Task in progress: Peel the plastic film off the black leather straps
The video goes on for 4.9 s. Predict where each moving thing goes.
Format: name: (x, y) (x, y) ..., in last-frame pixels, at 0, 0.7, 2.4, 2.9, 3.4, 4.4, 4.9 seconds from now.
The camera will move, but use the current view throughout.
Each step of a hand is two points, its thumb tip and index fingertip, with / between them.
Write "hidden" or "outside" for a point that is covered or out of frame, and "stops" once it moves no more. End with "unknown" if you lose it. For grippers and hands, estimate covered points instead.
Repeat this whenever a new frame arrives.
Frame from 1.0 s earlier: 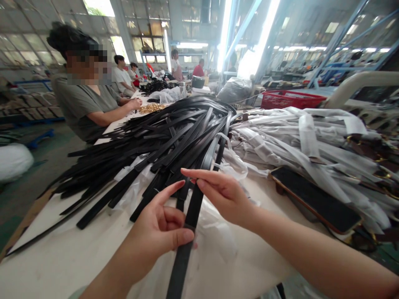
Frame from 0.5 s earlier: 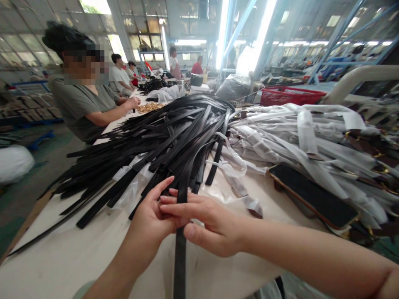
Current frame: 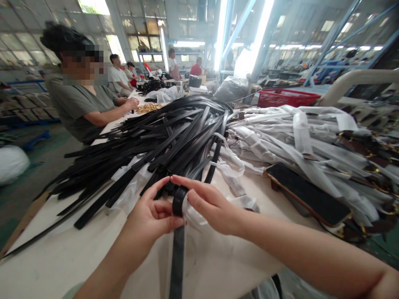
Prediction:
clear plastic sleeve: hidden hidden hidden hidden hidden (182, 240) (174, 244)
right hand: (190, 187)/(174, 176) (201, 169)/(178, 168) (187, 218)/(172, 210) unknown

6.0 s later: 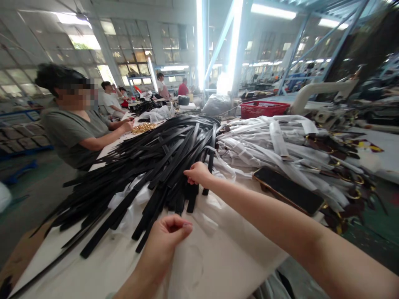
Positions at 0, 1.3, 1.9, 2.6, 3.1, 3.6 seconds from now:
black leather strap: (196, 181) (194, 188) (178, 219) (175, 226) (168, 239) (162, 257)
clear plastic sleeve: (187, 241) (177, 249) (169, 257) (160, 271) (159, 272) (157, 276)
left hand: (194, 225)/(187, 228) (187, 216)/(186, 226) (180, 212)/(179, 217) (180, 211)/(179, 218) (177, 208)/(176, 216) (174, 208)/(173, 215)
right hand: (183, 171)/(188, 175) (185, 174)/(181, 186) (177, 190)/(164, 198) (179, 185)/(170, 194) (175, 196)/(167, 199) (169, 205)/(174, 222)

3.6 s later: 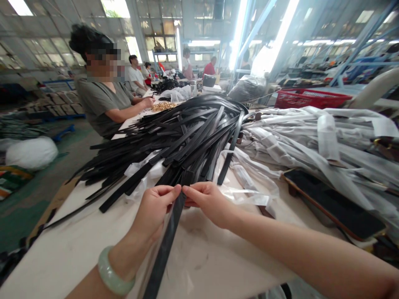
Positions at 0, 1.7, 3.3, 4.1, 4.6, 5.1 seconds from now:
black leather strap: hidden hidden (236, 164) (241, 157) (238, 165) (229, 168)
clear plastic sleeve: hidden hidden outside (182, 213) (190, 222) (179, 228)
left hand: (188, 188)/(184, 194) (93, 248)/(119, 227) outside (189, 212)/(188, 213) (192, 218)/(194, 228) (187, 217)/(187, 228)
right hand: (182, 184)/(184, 202) (192, 186)/(179, 183) (190, 210)/(192, 216) (198, 208)/(203, 210) (201, 227)/(196, 203) (203, 214)/(209, 206)

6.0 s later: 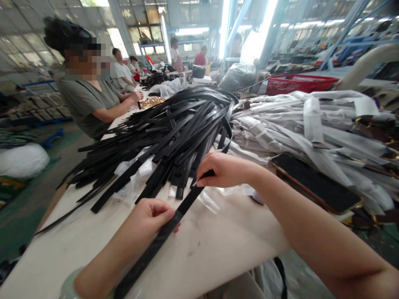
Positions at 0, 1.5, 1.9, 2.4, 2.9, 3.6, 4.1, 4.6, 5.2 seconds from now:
black leather strap: (190, 198) (169, 231) (153, 295) hidden hidden outside hidden hidden hidden
clear plastic sleeve: (147, 256) outside outside hidden hidden outside hidden hidden hidden
left hand: (181, 211)/(179, 228) (175, 224)/(175, 238) (171, 248)/(171, 267) unknown
right hand: (197, 189)/(197, 190) (187, 190)/(193, 194) (170, 238)/(179, 239) (179, 195)/(175, 195) (180, 211)/(175, 204) outside (161, 232)/(171, 229) (173, 195)/(176, 196) (207, 165)/(201, 165)

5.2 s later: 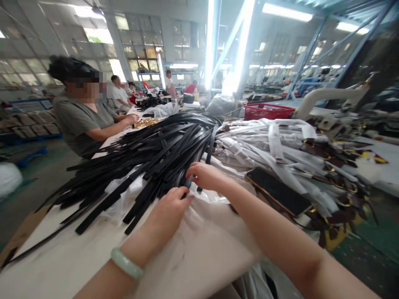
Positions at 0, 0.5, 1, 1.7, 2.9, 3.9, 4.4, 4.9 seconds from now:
black leather strap: (210, 149) (210, 149) (210, 149) hidden (200, 163) (174, 197) outside outside
clear plastic sleeve: (192, 195) (158, 210) (147, 250) (153, 220) (157, 219) (148, 254) hidden hidden
left hand: (179, 207)/(195, 201) (158, 209)/(156, 210) (143, 230)/(143, 222) (156, 212)/(149, 222) (160, 215)/(158, 226) (159, 217)/(158, 231) unknown
right hand: (194, 181)/(189, 181) (170, 206)/(173, 202) (151, 258)/(142, 250) unknown

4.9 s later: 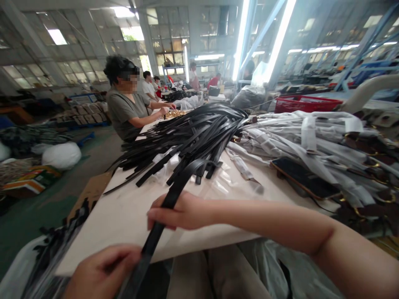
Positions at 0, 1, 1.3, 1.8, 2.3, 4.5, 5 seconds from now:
black leather strap: (159, 224) (203, 167) (197, 172) (189, 180) (183, 190) hidden hidden
clear plastic sleeve: hidden (195, 205) (193, 204) (184, 209) (182, 214) hidden hidden
clear plastic sleeve: hidden hidden hidden hidden hidden (223, 176) (206, 182)
black leather strap: hidden hidden hidden hidden hidden (212, 163) (218, 151)
right hand: (148, 216)/(150, 230) (203, 148)/(203, 154) (203, 149)/(198, 159) (201, 153)/(197, 158) (193, 167)/(200, 173) (217, 163)/(208, 163) unknown

